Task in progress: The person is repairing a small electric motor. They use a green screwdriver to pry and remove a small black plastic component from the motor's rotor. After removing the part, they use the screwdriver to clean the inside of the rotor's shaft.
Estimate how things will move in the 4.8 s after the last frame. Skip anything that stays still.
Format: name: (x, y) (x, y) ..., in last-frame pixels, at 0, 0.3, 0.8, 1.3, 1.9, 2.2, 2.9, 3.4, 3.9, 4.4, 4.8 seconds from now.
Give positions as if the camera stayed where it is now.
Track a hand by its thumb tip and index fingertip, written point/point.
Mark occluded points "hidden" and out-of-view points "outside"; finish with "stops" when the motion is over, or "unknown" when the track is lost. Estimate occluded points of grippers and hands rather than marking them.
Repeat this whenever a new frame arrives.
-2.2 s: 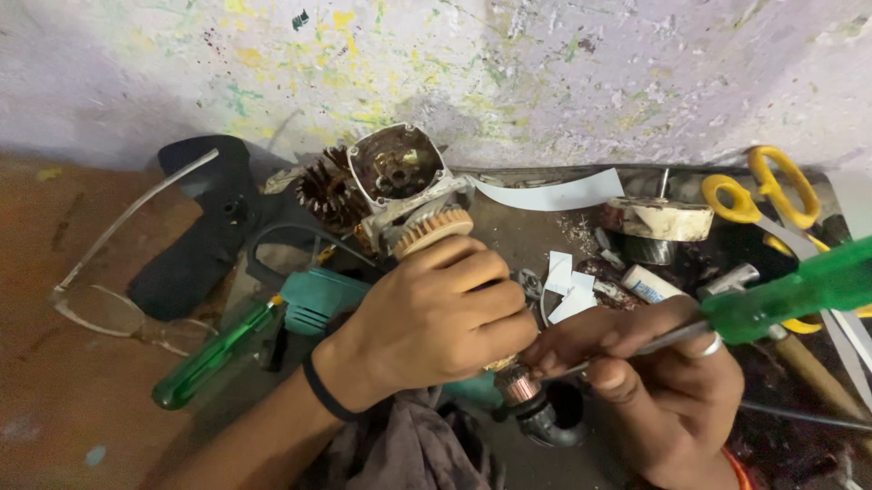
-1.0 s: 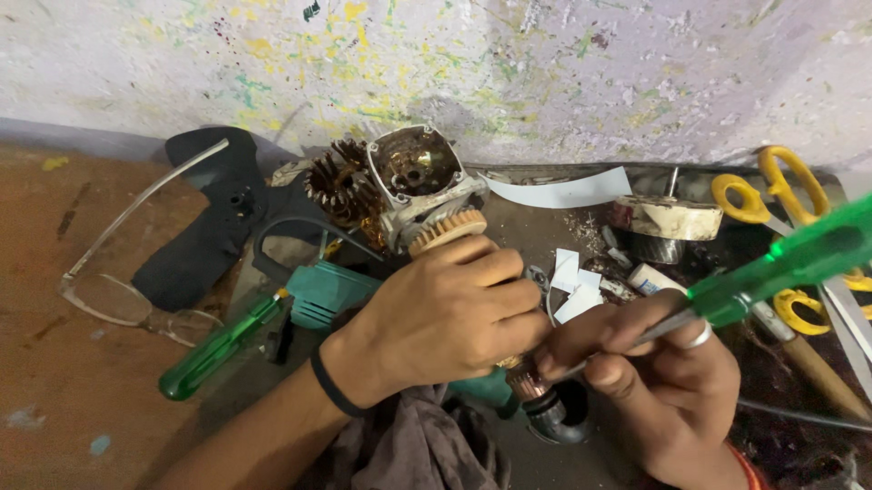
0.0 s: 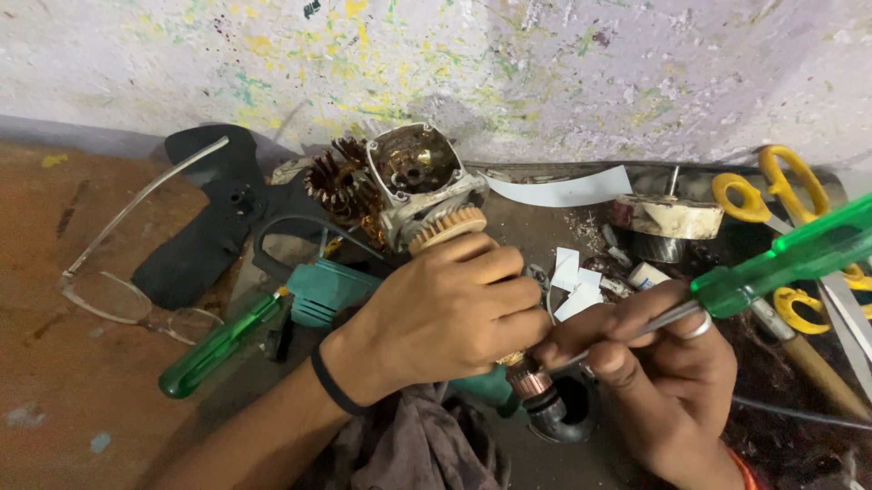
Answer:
green-handled flat screwdriver: (719, 293) (718, 293) (717, 293) (713, 287) (721, 293) (724, 300) (730, 311) (738, 307) (736, 305) (792, 310) (789, 317)
left hand: (529, 333)/(513, 327) (527, 334)/(514, 328) (529, 328)/(517, 325) (525, 332)/(510, 329) (524, 328)/(529, 322) (526, 329)/(524, 324) (527, 332)/(522, 323) (523, 331)/(514, 328) (523, 327)/(512, 324) (539, 331)/(551, 309) (538, 325)/(551, 325)
right hand: (601, 346)/(620, 330) (602, 350)/(619, 334) (601, 351)/(615, 335) (603, 346)/(618, 327) (596, 356)/(621, 339) (601, 353)/(622, 340) (604, 362)/(623, 349) (611, 350)/(628, 343) (609, 351)/(628, 337) (684, 324)/(676, 322) (676, 340)/(666, 331)

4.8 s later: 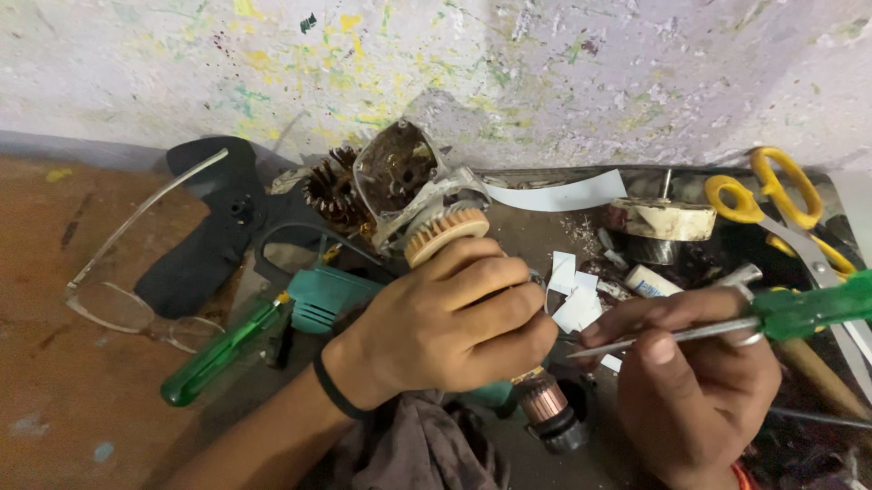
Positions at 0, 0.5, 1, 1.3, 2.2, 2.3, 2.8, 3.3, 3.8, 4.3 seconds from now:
green-handled flat screwdriver: (774, 317) (764, 361) (773, 348) (766, 390) (662, 360) (675, 356) (715, 367) (720, 377) (742, 290) (737, 328)
motor rotor with fan and metal gear housing: (466, 274) (465, 274) (461, 274) (448, 274) (477, 248) (477, 248) (439, 253) (449, 267) stops
left hand: (530, 329)/(543, 329) (530, 327)/(539, 326) (539, 328)/(534, 321) (496, 313)/(528, 291) (521, 291)/(546, 247) (522, 298)/(543, 250) (500, 282)/(501, 273) (514, 313)/(508, 309) stops
right hand: (665, 342)/(656, 333) (633, 372)/(637, 357) (648, 351)/(647, 338) (675, 347)/(650, 312) (580, 306)/(602, 292) (589, 300)/(607, 293) (651, 312)/(614, 265) (634, 311)/(616, 264) (672, 333)/(612, 334) (615, 352)/(585, 348)

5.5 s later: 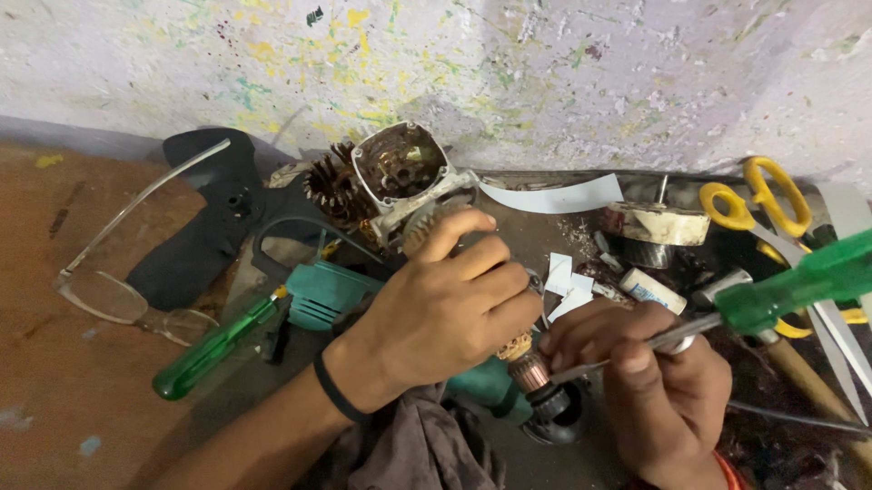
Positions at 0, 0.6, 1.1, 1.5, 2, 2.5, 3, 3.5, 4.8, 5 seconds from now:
green-handled flat screwdriver: (741, 309) (728, 291) (736, 294) (727, 290) (708, 279) (688, 269) (688, 268) (678, 261) (708, 251) (694, 240)
motor rotor with fan and metal gear housing: (456, 265) (455, 266) (456, 266) (457, 265) (464, 269) (469, 274) (470, 273) (469, 274) (461, 249) (465, 248)
left hand: (522, 310)/(519, 310) (525, 302)/(519, 308) (522, 306)/(513, 308) (525, 307)/(514, 310) (524, 316)/(519, 318) (529, 322)/(523, 325) (528, 324)/(523, 324) (529, 319)/(520, 322) (490, 305)/(523, 279) (498, 303)/(525, 290)
right hand: (629, 347)/(596, 367) (626, 340)/(596, 365) (634, 337)/(598, 353) (626, 341)/(596, 351) (599, 351)/(583, 343) (590, 373)/(573, 362) (590, 358)/(565, 363) (601, 353)/(570, 362) (598, 307)/(576, 318) (594, 307)/(577, 327)

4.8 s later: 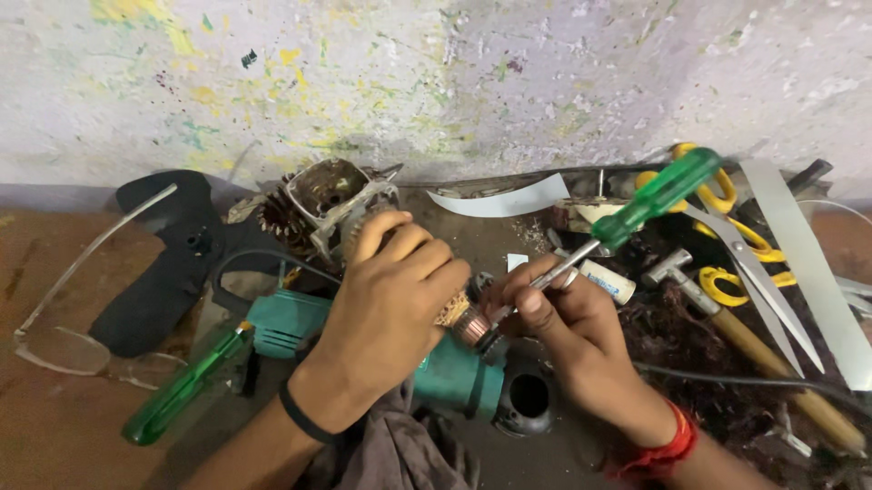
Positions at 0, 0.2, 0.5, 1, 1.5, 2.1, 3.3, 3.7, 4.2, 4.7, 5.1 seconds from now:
green-handled flat screwdriver: (610, 231) (596, 223) (602, 232) (596, 234) (600, 235) (599, 239) (647, 292) (649, 280) (653, 281) (657, 288) (657, 292)
left hand: (435, 305)/(459, 277) (442, 303)/(462, 287) (446, 302)/(465, 292) (452, 304)/(463, 297) (451, 302)/(462, 295) (447, 309)/(461, 296) (441, 305)/(456, 288) stops
right hand: (527, 293)/(512, 306) (522, 293)/(512, 314) (513, 311)/(510, 324) (513, 318)/(507, 325) (515, 318)/(508, 322) (513, 324)/(509, 334) (509, 338)/(505, 324) (522, 326)/(516, 320) (520, 320)/(517, 313) (522, 322)/(517, 313) (520, 329)/(518, 315)

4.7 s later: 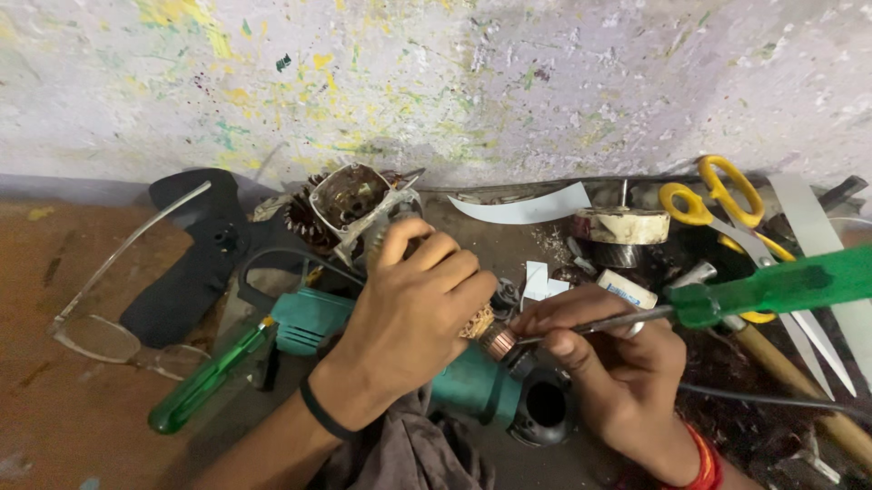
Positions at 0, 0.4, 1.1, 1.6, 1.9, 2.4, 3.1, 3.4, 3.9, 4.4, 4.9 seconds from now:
green-handled flat screwdriver: (695, 306) (695, 310) (728, 283) (711, 276) (717, 274) (747, 442) (730, 383) (731, 364) (734, 346) (739, 347) (743, 360)
motor rotor with fan and metal gear housing: (420, 267) (421, 267) (421, 262) (419, 257) (455, 318) (463, 376) (462, 389) (462, 388) (461, 387) (464, 391) (460, 396)
left hand: (463, 311)/(480, 294) (461, 311)/(478, 295) (449, 287)/(457, 243) (366, 191)/(393, 203) (438, 230)/(492, 234) (480, 281)/(503, 348) (506, 301)/(514, 356) (505, 302)/(515, 349) (500, 302)/(515, 348) (496, 320)/(538, 334) (511, 354)/(548, 308)
right hand: (551, 333)/(545, 324) (548, 341)/(546, 326) (614, 291)/(588, 283) (606, 293)/(578, 289) (615, 290)/(590, 284) (601, 346)/(606, 324) (579, 315)/(583, 295) (581, 311)/(581, 297) (591, 307)/(590, 295) (597, 309)/(598, 301) (600, 318)/(596, 316)

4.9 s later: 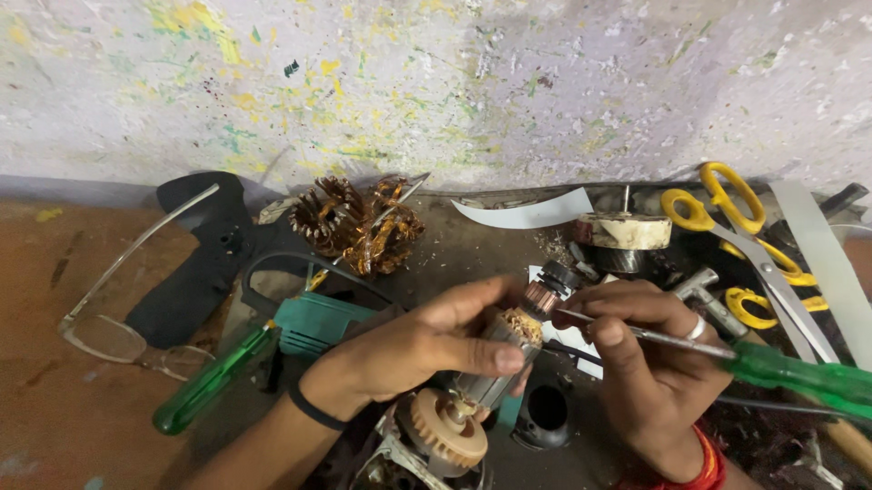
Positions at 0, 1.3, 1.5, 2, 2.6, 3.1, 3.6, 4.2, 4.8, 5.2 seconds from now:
green-handled flat screwdriver: (749, 362) (736, 358) (740, 358) (724, 347) (699, 374) (682, 408) (667, 420) (686, 411) (691, 405) (694, 400)
left hand: (520, 355)/(555, 310) (518, 343)/(550, 311) (519, 342)/(549, 316) (516, 322)/(547, 304) (510, 312)/(537, 323) (518, 332)/(540, 330) (522, 341)/(540, 330) (522, 347)/(546, 324) (526, 349)/(547, 339) (525, 348)/(547, 333)
right hand: (607, 320)/(603, 318) (594, 308)/(592, 314) (596, 307)/(595, 306) (583, 301)/(583, 290) (567, 305)/(574, 285) (562, 328)/(569, 307) (551, 339)/(560, 318) (552, 331)/(569, 313) stops

